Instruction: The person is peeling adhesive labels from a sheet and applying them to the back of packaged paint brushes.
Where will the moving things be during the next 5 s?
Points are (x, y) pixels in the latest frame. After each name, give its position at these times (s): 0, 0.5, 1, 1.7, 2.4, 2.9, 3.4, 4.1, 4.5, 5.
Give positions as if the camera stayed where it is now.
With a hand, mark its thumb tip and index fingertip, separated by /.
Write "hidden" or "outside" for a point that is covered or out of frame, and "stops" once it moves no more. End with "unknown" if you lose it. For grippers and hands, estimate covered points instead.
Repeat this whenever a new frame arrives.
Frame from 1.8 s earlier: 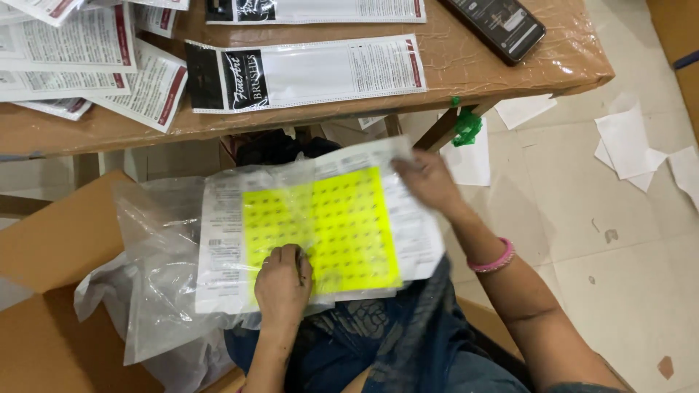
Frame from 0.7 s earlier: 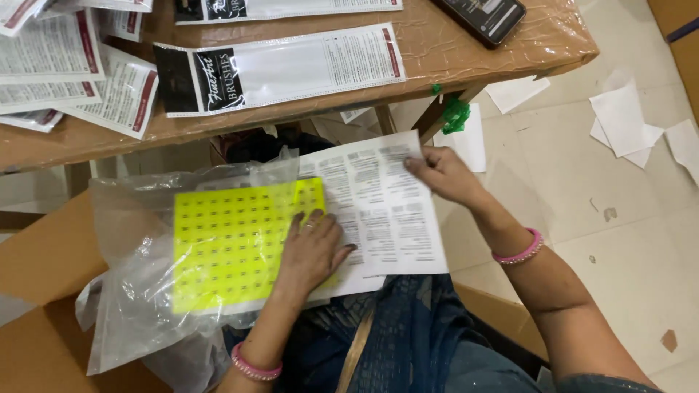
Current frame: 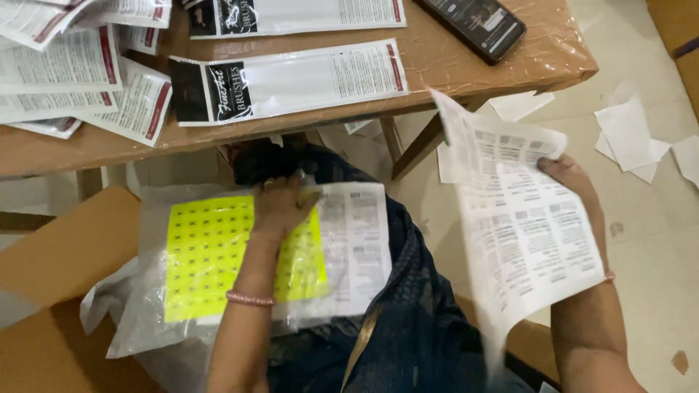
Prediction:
white printed label sheet: (513, 224) (365, 234) (309, 250) (277, 206) (278, 258) (293, 258) (296, 258) (297, 266) stops
clear plastic bag with yellow sticker sheets: (224, 262) (237, 285) (174, 250) stops
white adhesive label: hidden hidden hidden hidden (197, 263) (226, 267) (230, 268) (228, 272) stops
left hand: (318, 196)/(299, 179) (300, 204)/(283, 187) (223, 248)/(206, 227) (267, 276)/(257, 263) (215, 268)/(200, 242) (202, 271)/(174, 248) (210, 269)/(168, 244) (197, 265)/(172, 243) (220, 274)/(210, 256) (210, 272)/(161, 252)
right hand: (540, 164)/(532, 155) (404, 187)/(399, 188) (378, 190)/(375, 194) (345, 267)/(340, 249) (237, 241)/(217, 228) (224, 240)/(201, 239) (219, 251)/(207, 245) (216, 260)/(212, 250) (222, 252)/(204, 244) (220, 259)/(207, 253)

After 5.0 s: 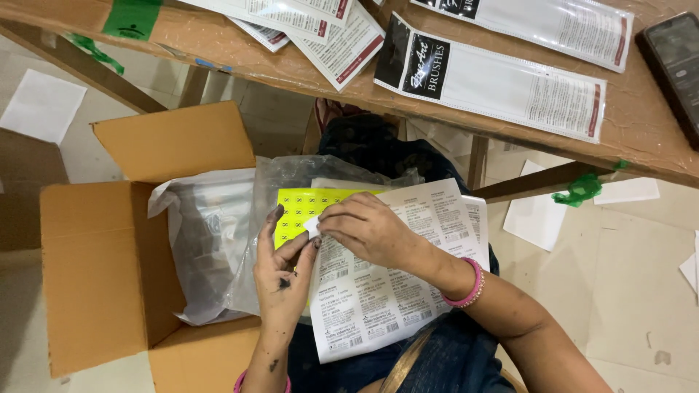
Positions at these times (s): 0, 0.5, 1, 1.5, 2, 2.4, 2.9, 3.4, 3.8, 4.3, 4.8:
white printed label sheet: (391, 271) (389, 271) (389, 269) (391, 268) (390, 269) (390, 270) (390, 270) (369, 267) (360, 273) (386, 252) (386, 252)
white adhesive label: (331, 257) (334, 257) (335, 253) (334, 253) (332, 254) (334, 257) (333, 256) (329, 281) (397, 227) (467, 163) (494, 93)
left hand: (313, 245)/(278, 210) (317, 248)/(285, 210) (312, 247)/(281, 207) (310, 245)/(279, 206) (312, 245)/(291, 208) (314, 250)/(301, 214) (312, 249)/(298, 215) (273, 220)/(268, 202) (376, 262)/(362, 211) (424, 167)/(414, 145) (449, 95)/(442, 88)
right hand: (329, 237)/(323, 228) (332, 238)/(331, 228) (330, 237)/(331, 230) (329, 238)/(327, 230) (328, 239)/(328, 232) (331, 241)/(325, 231) (333, 247)/(330, 238) (361, 310)/(367, 305) (410, 258)/(402, 249) (504, 181)/(504, 176) (542, 108)/(544, 96)

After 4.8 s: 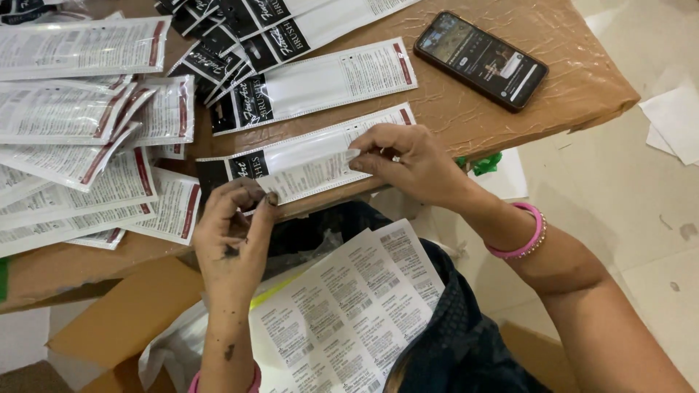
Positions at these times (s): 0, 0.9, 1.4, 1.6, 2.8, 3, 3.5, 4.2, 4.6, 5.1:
black and white brush pouch: (308, 153) (308, 153) (308, 153) (308, 153) (308, 153) (308, 153) (316, 169) (273, 236) outside (57, 109)
white adhesive label: (309, 177) (305, 164) (304, 165) (303, 166) (306, 166) (308, 167) (310, 168) (254, 258) outside (1, 128)
left hand: (271, 201)/(265, 196) (270, 191)/(263, 184) (269, 192)/(261, 186) (270, 191)/(262, 185) (277, 190)/(268, 187) (284, 182)/(269, 188) (289, 181)/(279, 168) (315, 315)/(291, 288) (317, 309)/(292, 282) (318, 314)/(298, 285)
right hand: (355, 166)/(352, 154) (346, 158)/(362, 123) (347, 158)/(362, 128) (347, 159)/(362, 129) (346, 162)/(360, 132) (344, 164)/(356, 132) (346, 154)/(349, 134) (368, 227)/(349, 227) (52, 132)/outside (218, 111)/(222, 86)

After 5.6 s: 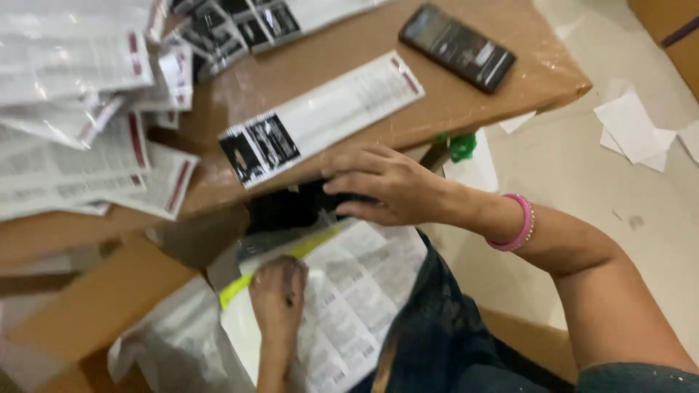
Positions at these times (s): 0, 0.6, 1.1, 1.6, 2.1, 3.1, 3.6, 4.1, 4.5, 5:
white printed label sheet: (325, 311) (341, 310) (338, 303) (333, 301) (332, 313) (317, 316) (324, 296) stops
black and white brush pouch: (321, 119) (321, 119) (321, 119) (321, 119) (321, 119) (321, 119) (323, 132) (300, 132) stops
white adhesive label: hidden (288, 307) (299, 310) (278, 312) (279, 313) (359, 271) (280, 266) (306, 194) (307, 143) (299, 127)
left hand: (298, 272)/(293, 263) (250, 302)/(245, 294) (259, 309)/(242, 283) (252, 313)/(236, 280) (254, 312)/(247, 283) (278, 311)/(244, 268) (250, 293)/(232, 280) (267, 222)/(251, 209) (273, 166)/(265, 160) (266, 144)/(260, 144)
right hand: (345, 215)/(330, 190) (373, 233)/(364, 211) (284, 301)/(263, 296) (286, 289)/(265, 290) (295, 296)/(279, 294) (363, 282)/(351, 259) (377, 132)/(389, 78) (364, 224)/(360, 174) (366, 129)/(358, 121) (336, 127)/(349, 97)

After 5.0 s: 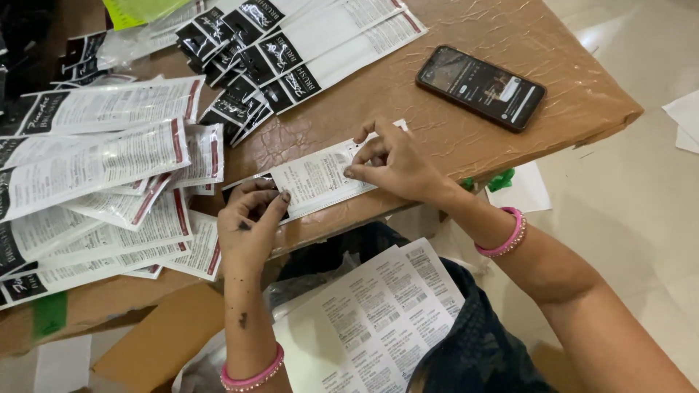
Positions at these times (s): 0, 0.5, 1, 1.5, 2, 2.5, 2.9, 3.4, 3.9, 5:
black and white brush pouch: (319, 175) (319, 175) (319, 175) (319, 175) (319, 175) (324, 174) (323, 178) (332, 183) (266, 249) (48, 131)
black and white brush pouch: (339, 62) (339, 62) (339, 62) (339, 62) (339, 62) (339, 62) (339, 62) (339, 62) (339, 62) (305, 149)
white adhesive label: (313, 178) (313, 180) (310, 179) (311, 180) (311, 179) (318, 183) (316, 181) (327, 186) (291, 244) (56, 129)
left hand: (284, 198)/(280, 196) (284, 200)/(280, 196) (283, 198)/(278, 196) (285, 199)/(278, 194) (286, 197)/(278, 194) (301, 190)/(282, 196) (279, 188)/(267, 199) (295, 214)/(284, 196) (332, 319)/(319, 299) (331, 303)/(318, 286)
right hand: (349, 175)/(360, 143) (348, 174)/(363, 146) (345, 171)/(359, 150) (347, 173)/(361, 149) (347, 173)/(361, 149) (345, 178)/(354, 152) (343, 155)/(351, 141) (365, 202)/(355, 160) (396, 223)/(378, 222) (323, 170)/(301, 133)

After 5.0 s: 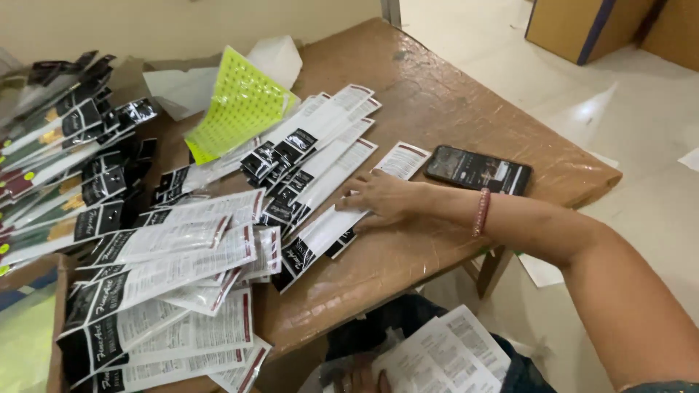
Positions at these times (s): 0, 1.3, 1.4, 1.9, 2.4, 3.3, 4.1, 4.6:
white printed label sheet: (421, 366) (421, 366) (421, 366) (421, 366) (421, 366) (421, 366) outside outside
black and white brush pouch: (344, 216) (335, 254) (335, 254) (335, 254) (331, 215) (393, 262) stops
black and white brush pouch: (322, 188) (343, 168) (350, 166) (347, 167) (347, 167) (327, 175) hidden hidden
black smartphone: (478, 170) (478, 170) (478, 170) (464, 156) (480, 154) (480, 154) (480, 154) hidden
left hand: (383, 369)/(367, 353) (387, 359)/(373, 343) (389, 355)/(377, 339) (385, 357)/(368, 337) (388, 357)/(373, 342) unknown
right hand: (359, 231)/(339, 207) (389, 158)/(399, 138) (403, 172)/(400, 129) (443, 171)/(450, 113) (369, 199)/(367, 189) (336, 197)/(329, 159) (445, 356)/(425, 317) (484, 343)/(461, 295)

